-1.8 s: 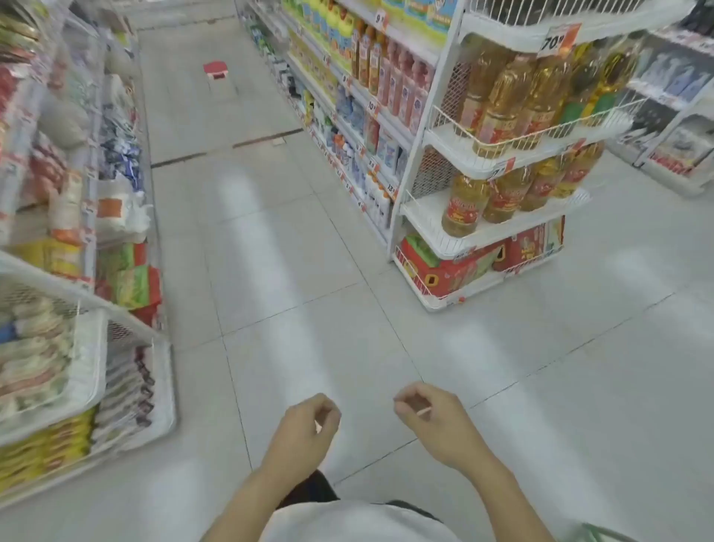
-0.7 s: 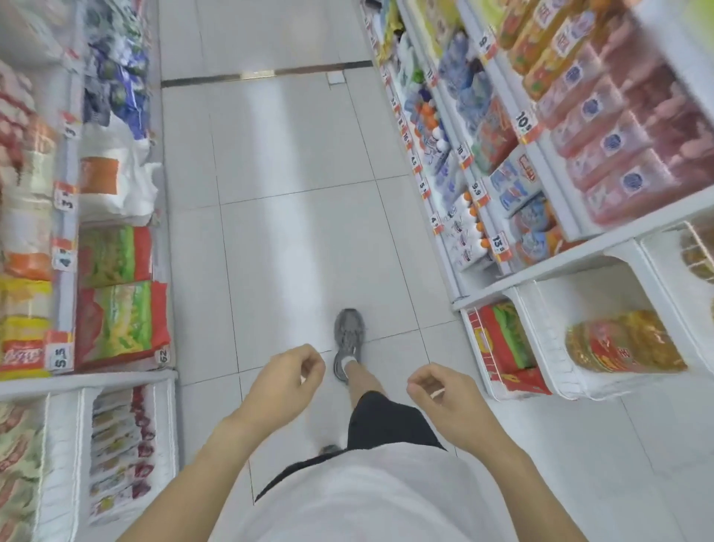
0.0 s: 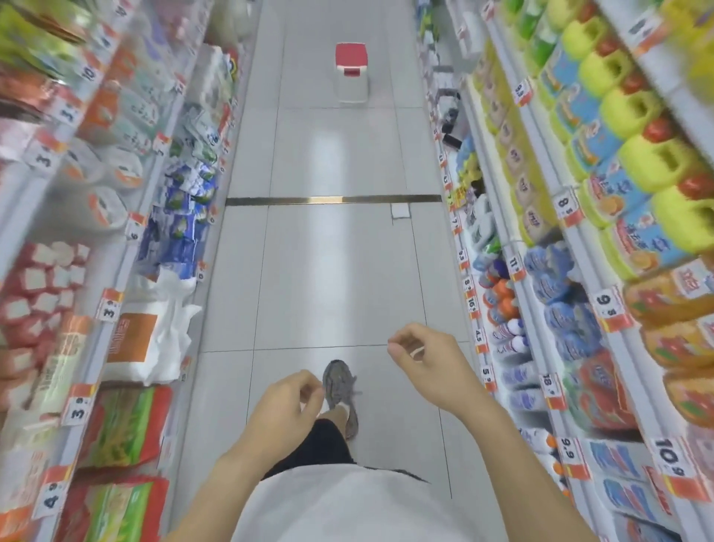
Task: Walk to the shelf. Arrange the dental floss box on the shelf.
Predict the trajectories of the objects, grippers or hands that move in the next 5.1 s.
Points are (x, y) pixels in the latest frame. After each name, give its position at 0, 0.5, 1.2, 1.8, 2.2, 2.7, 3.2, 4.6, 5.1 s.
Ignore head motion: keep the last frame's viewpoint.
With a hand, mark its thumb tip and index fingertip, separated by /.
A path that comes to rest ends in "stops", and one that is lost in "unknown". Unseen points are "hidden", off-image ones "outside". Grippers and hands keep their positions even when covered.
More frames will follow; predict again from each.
red and blue dental floss box: hidden hidden hidden hidden hidden hidden hidden outside (479, 6)
left hand: (319, 391)/(323, 403) (360, 124)/(362, 130) outside outside outside outside outside outside outside
right hand: (391, 346)/(389, 348) (417, 136)/(414, 133) outside outside outside outside outside outside outside

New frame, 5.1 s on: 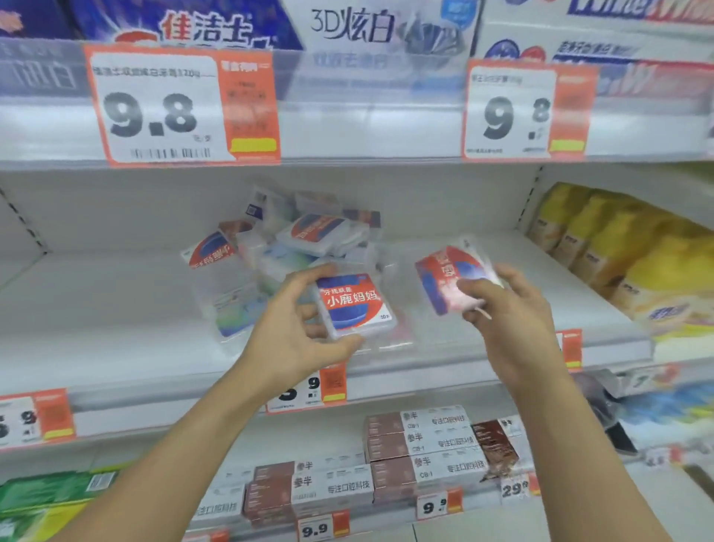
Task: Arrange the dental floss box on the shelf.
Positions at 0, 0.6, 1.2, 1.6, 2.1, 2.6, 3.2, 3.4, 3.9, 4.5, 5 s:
red and blue dental floss box: (354, 305) (496, 312) (509, 314) stops
red and blue dental floss box: (455, 279) (539, 297) (543, 289) stops
red and blue dental floss box: (316, 231) (316, 231) (316, 231) (304, 235) (270, 241) (262, 239) (258, 240) (278, 245) (407, 267) (511, 298) (522, 295)
red and blue dental floss box: hidden hidden hidden hidden (333, 238) (332, 223) (322, 237) (347, 238) (522, 256) (536, 251) (488, 265)
left hand: (361, 347)/(341, 272) (528, 324)/(504, 297) (347, 247)/(348, 236) (308, 266)/(290, 239) (281, 269)/(259, 202) (256, 249)/(242, 235) (257, 237)/(262, 229) (271, 244)/(271, 236) (410, 267)/(396, 232) (522, 326)/(487, 297) (338, 276)/(329, 243)
right hand: (457, 287)/(473, 269) (564, 283)/(574, 279) (425, 275)/(424, 269) (304, 245)/(331, 213) (329, 259)/(329, 219) (328, 240)/(329, 219) (325, 252)/(327, 230) (343, 260)/(351, 196) (525, 238)/(547, 244) (543, 260)/(535, 247) (375, 240)/(376, 227)

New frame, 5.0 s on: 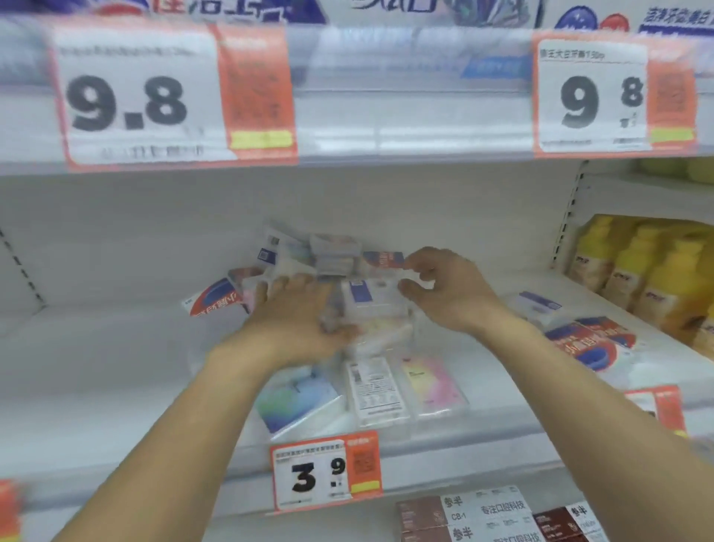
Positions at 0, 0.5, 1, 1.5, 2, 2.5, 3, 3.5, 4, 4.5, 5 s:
red and blue dental floss box: (212, 298) (214, 286) (215, 299) (170, 269) (201, 292) (480, 308) (573, 324) stops
red and blue dental floss box: (383, 262) (377, 238) (252, 312) (233, 331) (300, 300) (568, 303) (631, 309) (625, 319) stops
red and blue dental floss box: (371, 295) (371, 295) (371, 295) (371, 295) (371, 295) (371, 295) (371, 295) (371, 295) (339, 304) (312, 276) (391, 262)
blue-green dental floss box: (276, 347) (276, 347) (276, 347) (276, 347) (276, 347) (276, 347) (276, 347) (239, 339) (198, 331) (235, 357) hidden
left hand: (362, 323)/(349, 285) (222, 275)/(226, 267) (201, 298)/(179, 275) (150, 296)/(158, 276) (200, 314)/(206, 284) (504, 315)/(469, 286) (602, 321)/(529, 327) (323, 342)/(307, 291) (209, 319)/(216, 291) (246, 375)/(247, 323) (333, 358)/(340, 326)
right hand: (403, 279)/(403, 265) (372, 257)/(374, 230) (268, 316)/(262, 260) (235, 325)/(252, 283) (310, 286)/(328, 252) (569, 279)/(582, 288) (639, 296)/(671, 290) (412, 330)/(413, 306) (325, 337)/(347, 302) (328, 256)/(329, 296) (409, 252)/(420, 259)

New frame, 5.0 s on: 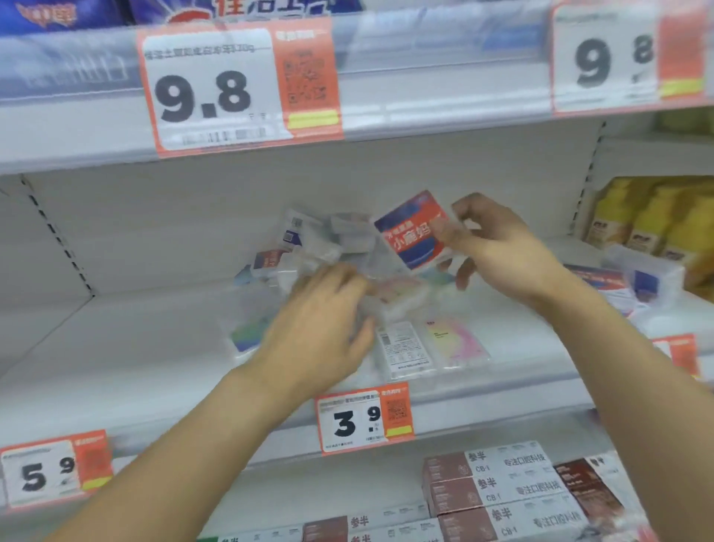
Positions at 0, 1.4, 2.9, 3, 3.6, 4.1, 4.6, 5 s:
red and blue dental floss box: (415, 231) (597, 304) stops
red and blue dental floss box: (351, 225) (338, 226) (387, 257) (384, 266) (382, 268) (381, 270) (495, 258) (588, 265)
pink and yellow dental floss box: hidden hidden hidden (269, 294) (316, 328) (336, 339) stops
left hand: (368, 319)/(371, 293) (308, 293)/(299, 259) (279, 286)/(281, 248) (275, 272)/(272, 245) (305, 360)/(316, 303) (343, 352)/(333, 297) (454, 244)/(442, 239) (476, 331)/(457, 311)
right hand: (433, 219)/(443, 227) (316, 243)/(316, 214) (373, 279)/(374, 214) (379, 277)/(379, 228) (381, 263)/(379, 252) (395, 273)/(380, 253) (514, 242)/(506, 211) (606, 264)/(619, 255)

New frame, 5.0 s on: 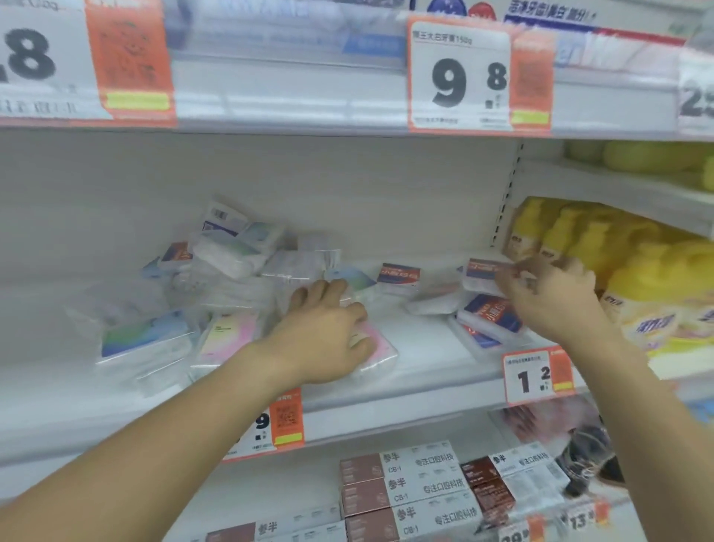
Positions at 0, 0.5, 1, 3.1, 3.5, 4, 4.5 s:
clear floss pack with purple label: (296, 268) (296, 268) (277, 262) outside outside stops
translucent white floss box: (226, 256) (226, 256) (226, 256) (226, 256) (226, 256) (220, 247) (269, 267)
left hand: (374, 337)/(365, 315) (277, 275)/(272, 238) (251, 274)/(256, 247) outside (160, 294)/(167, 260) (208, 334)/(212, 305) (201, 279)/(204, 234)
right hand: (501, 277)/(516, 268) (342, 265)/(340, 257) (286, 286)/(291, 245) outside (227, 238)/(233, 215) (203, 277)/(205, 232) (246, 265)/(255, 233)

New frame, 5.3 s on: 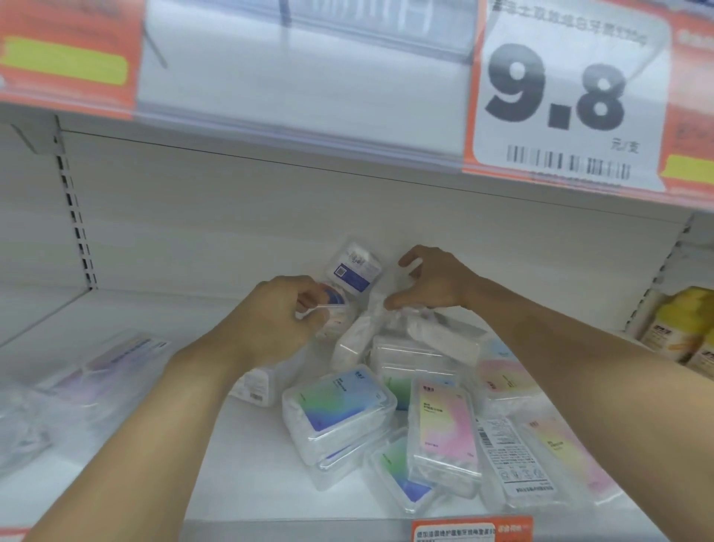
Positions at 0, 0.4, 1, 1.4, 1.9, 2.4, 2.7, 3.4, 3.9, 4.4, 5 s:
blue-green dental floss box: (339, 407) (339, 407) (339, 407) (339, 407) (339, 407) (346, 389) (387, 389) (388, 394) (392, 394) (396, 393) (410, 399)
clear bagged floss pack: (20, 430) (20, 430) (20, 430) (24, 414) outside outside outside outside hidden hidden hidden
clear floss pack with purple label: (103, 386) (103, 386) (103, 386) (103, 386) (103, 386) (103, 386) (103, 386) (51, 440) (7, 444) stops
clear floss pack with purple label: (387, 293) (386, 275) (229, 272) (81, 298) hidden hidden hidden hidden hidden hidden hidden
clear floss pack with purple label: (266, 378) (266, 378) (266, 378) (266, 378) (266, 378) (266, 378) (286, 351) (194, 344) (130, 372) stops
red and blue dental floss box: (331, 304) (331, 304) (331, 304) (331, 304) (331, 304) (331, 304) (331, 304) (331, 304) (332, 303) (332, 302) (417, 309)
left hand: (327, 311)/(330, 305) (389, 271)/(357, 232) (111, 381)/(88, 323) outside outside (283, 364)/(264, 305) (288, 330)/(276, 320) (114, 366)/(96, 344) (105, 313)/(75, 289) (327, 319)/(332, 296) (431, 356)/(429, 299)
right hand: (382, 304)/(398, 267) (409, 287)/(388, 238) (245, 263)/(286, 249) (55, 310)/(140, 278) (137, 312)/(145, 308) (314, 437)/(318, 360) (379, 408)/(353, 325) (163, 366)/(218, 306) (237, 310)/(250, 286) (402, 436)/(388, 371) (432, 281)/(420, 288)

